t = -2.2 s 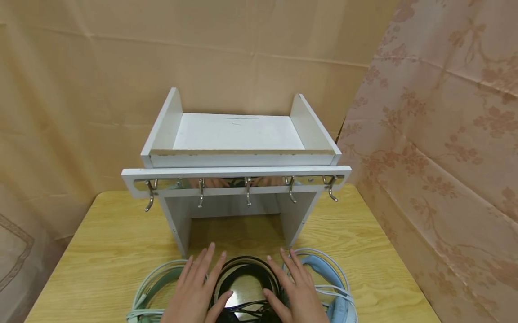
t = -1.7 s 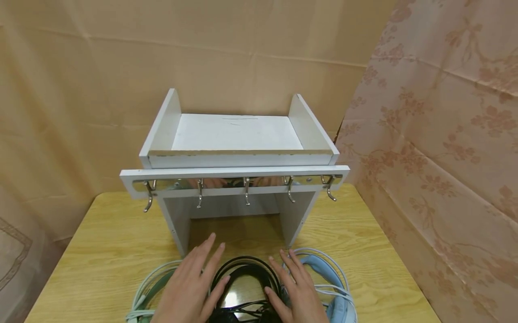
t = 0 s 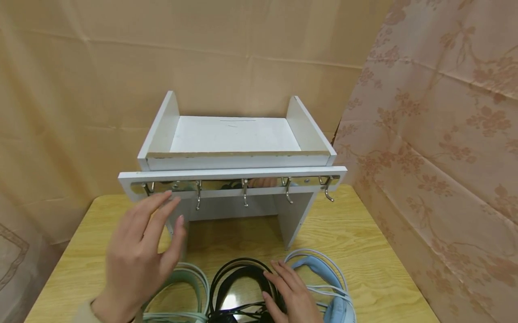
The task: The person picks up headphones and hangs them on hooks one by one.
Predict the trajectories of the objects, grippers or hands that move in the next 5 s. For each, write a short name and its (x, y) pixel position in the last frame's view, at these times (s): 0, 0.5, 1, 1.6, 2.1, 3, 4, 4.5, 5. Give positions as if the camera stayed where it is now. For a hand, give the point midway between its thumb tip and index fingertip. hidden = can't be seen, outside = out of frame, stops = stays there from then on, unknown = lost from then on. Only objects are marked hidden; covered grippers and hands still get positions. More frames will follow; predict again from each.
left hand: (180, 210) (169, 190) (167, 177) (167, 169) (165, 170) stops
right hand: (263, 283) (262, 281) (260, 283) (259, 285) (251, 289) (219, 305) outside outside outside

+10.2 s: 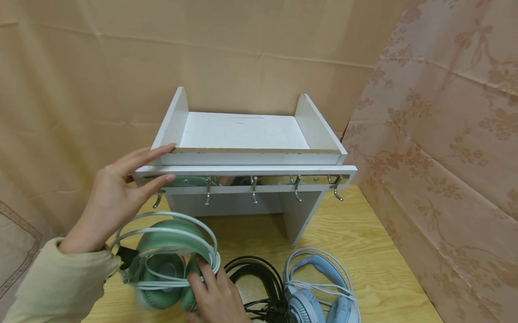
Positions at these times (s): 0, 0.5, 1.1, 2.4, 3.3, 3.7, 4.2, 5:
green headphones: (168, 262) (168, 257) (168, 253) (168, 246) (165, 240) (166, 239) stops
right hand: (190, 291) (192, 284) (191, 280) (188, 274) (183, 261) (181, 264) (187, 267) (202, 280)

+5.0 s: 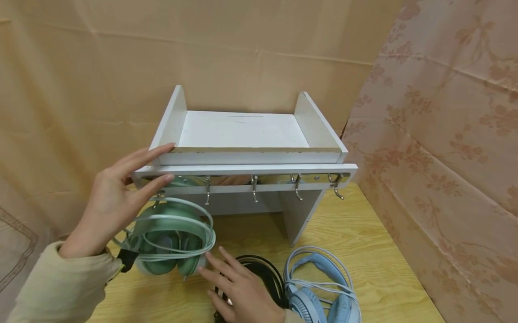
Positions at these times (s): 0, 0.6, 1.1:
right hand: (203, 281) (224, 276) (244, 282)

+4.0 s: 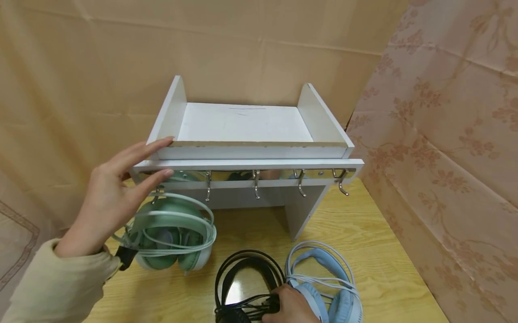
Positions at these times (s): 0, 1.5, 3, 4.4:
black headphones: (250, 297) (249, 286) (249, 275) (255, 266)
right hand: (269, 307) (265, 293) (265, 288) (272, 275)

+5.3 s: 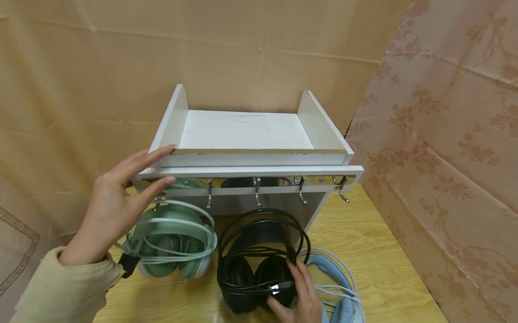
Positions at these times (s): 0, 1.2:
right hand: (278, 276) (281, 266)

